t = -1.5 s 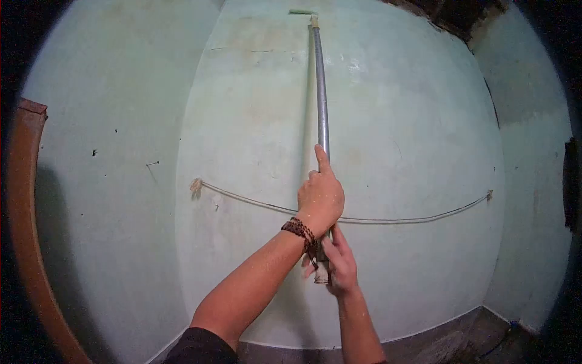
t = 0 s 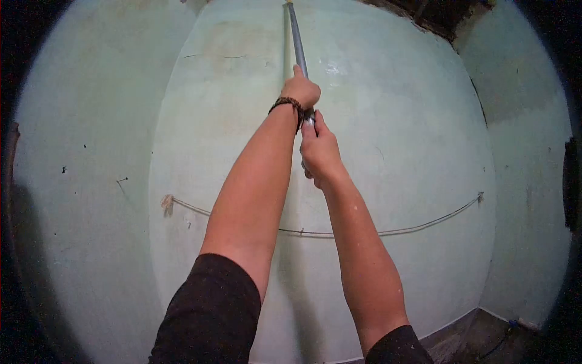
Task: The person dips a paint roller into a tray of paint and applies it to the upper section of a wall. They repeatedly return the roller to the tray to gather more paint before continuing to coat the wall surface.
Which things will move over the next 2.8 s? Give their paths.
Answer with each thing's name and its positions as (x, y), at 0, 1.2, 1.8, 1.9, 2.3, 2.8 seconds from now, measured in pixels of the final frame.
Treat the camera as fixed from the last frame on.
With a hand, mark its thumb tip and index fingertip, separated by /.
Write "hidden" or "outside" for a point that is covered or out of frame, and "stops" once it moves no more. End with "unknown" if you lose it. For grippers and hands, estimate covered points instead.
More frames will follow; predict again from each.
paint roller on a long metal pole: (299, 53) (319, 80) (313, 81) (312, 89) (324, 97) (324, 33)
left hand: (309, 91)/(292, 68) (332, 132)/(316, 104) (326, 148)/(309, 113) (325, 159)/(309, 124) (333, 180)/(310, 148) (276, 197)/(265, 191)
right hand: (308, 130)/(317, 118) (329, 150)/(327, 144) (320, 170)/(320, 161) (319, 182)/(319, 176) (337, 189)/(342, 178) (338, 76)/(346, 66)

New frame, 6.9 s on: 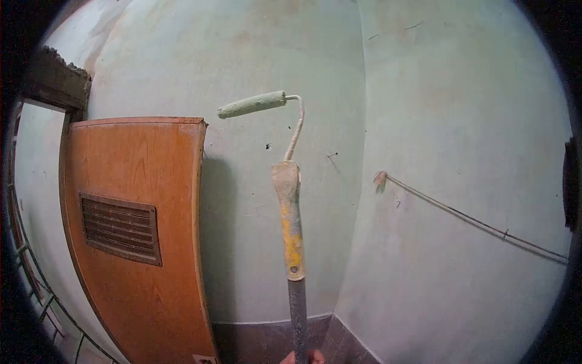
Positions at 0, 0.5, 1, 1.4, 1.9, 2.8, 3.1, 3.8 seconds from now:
paint roller on a long metal pole: hidden hidden (315, 191) (325, 169) (354, 77) (368, 130) (368, 49) (359, 182)

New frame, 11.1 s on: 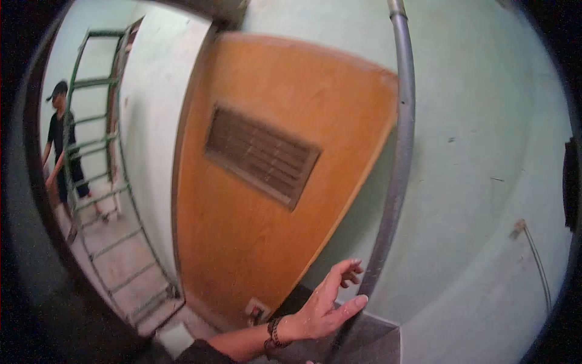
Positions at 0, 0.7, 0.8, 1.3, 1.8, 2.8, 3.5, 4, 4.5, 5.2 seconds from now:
paint roller on a long metal pole: (402, 155) (193, 329) (197, 343) (207, 356) (196, 349) (204, 353) (206, 355) (210, 356) (212, 358) (215, 359)
left hand: (354, 299)/(347, 269) (211, 338)/(211, 342) (213, 347)/(214, 351) outside (212, 359)/(210, 360) outside/(219, 363) outside outside stops
right hand: outside/(297, 363) outside outside outside outside/(222, 363) outside outside outside outside outside

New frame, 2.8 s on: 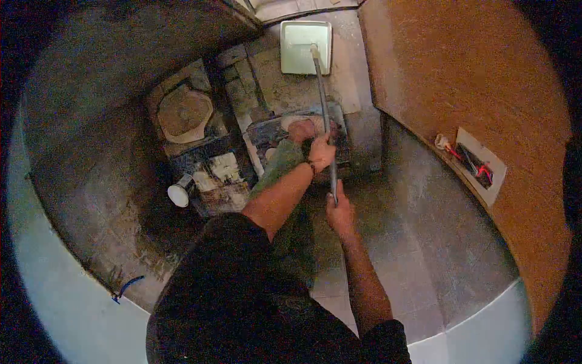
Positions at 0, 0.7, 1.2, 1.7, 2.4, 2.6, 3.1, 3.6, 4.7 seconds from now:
paint roller on a long metal pole: (325, 109) (324, 116) (329, 119) (330, 131) (332, 132) (335, 131) (342, 166) hidden hidden
left hand: (333, 144)/(331, 133) (332, 154)/(330, 147) (337, 161)/(336, 148) (336, 170)/(332, 158) (340, 169)/(334, 156) (338, 157)/(330, 142) (350, 148)/(351, 156) unknown
right hand: (329, 195)/(339, 180) (327, 207)/(337, 190) (332, 210)/(342, 194) (329, 222)/(342, 203) (334, 218)/(345, 200) (338, 223)/(349, 207) (327, 325)/(340, 317) (423, 314)/(436, 308) unknown

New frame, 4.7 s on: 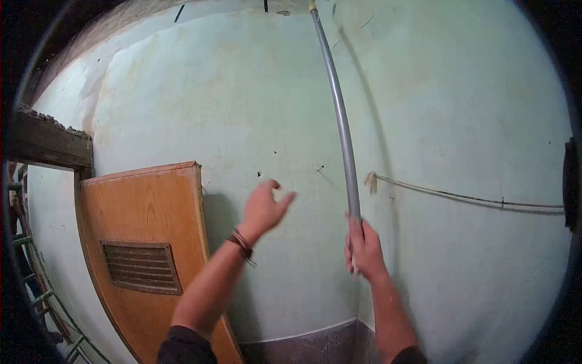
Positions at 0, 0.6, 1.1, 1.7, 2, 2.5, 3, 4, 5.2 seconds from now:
paint roller on a long metal pole: (341, 114) (315, 57) (314, 53) (319, 65) (317, 51) (320, 50) (333, 101) (311, 47) (293, 55)
left hand: (291, 194)/(275, 185) (194, 180)/(186, 165) (198, 186)/(187, 163) stops
right hand: (352, 223)/(344, 225) (325, 108)/(328, 109) (332, 96)/(338, 89) (338, 109)/(340, 104) (336, 85)/(337, 84) (343, 92)/(345, 90) (365, 183)/(369, 176) (337, 90)/(339, 94) (315, 99)/(321, 91)

